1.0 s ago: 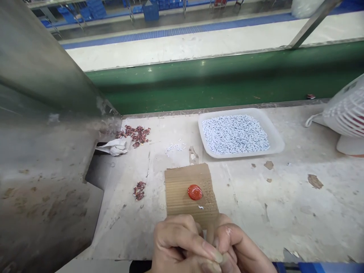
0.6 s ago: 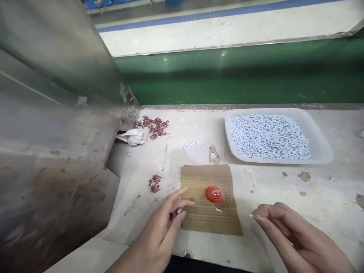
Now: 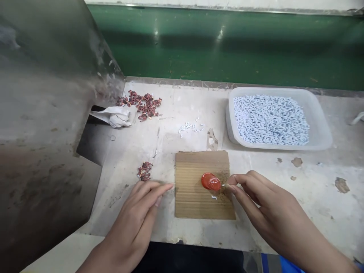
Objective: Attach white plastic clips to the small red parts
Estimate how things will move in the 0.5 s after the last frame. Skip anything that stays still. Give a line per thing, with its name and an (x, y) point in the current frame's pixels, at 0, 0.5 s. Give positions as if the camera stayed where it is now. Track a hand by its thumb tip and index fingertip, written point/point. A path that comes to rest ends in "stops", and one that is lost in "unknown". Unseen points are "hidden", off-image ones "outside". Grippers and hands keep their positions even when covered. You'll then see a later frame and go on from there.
small red part: (162, 199) (154, 195)
left hand: (157, 199)/(175, 183) (159, 199)/(161, 190)

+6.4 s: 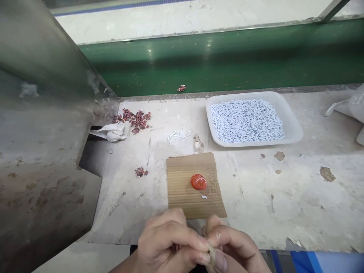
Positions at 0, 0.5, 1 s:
small red part: hidden (171, 228) (164, 198)
left hand: (208, 264)/(206, 253) (198, 240)/(200, 232) (167, 201)/(175, 195)

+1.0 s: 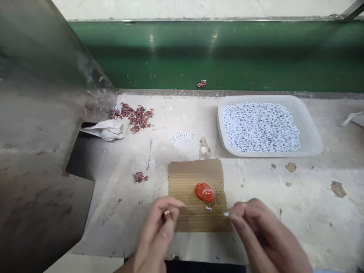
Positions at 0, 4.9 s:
left hand: (171, 221)/(180, 211) (148, 196)/(150, 194)

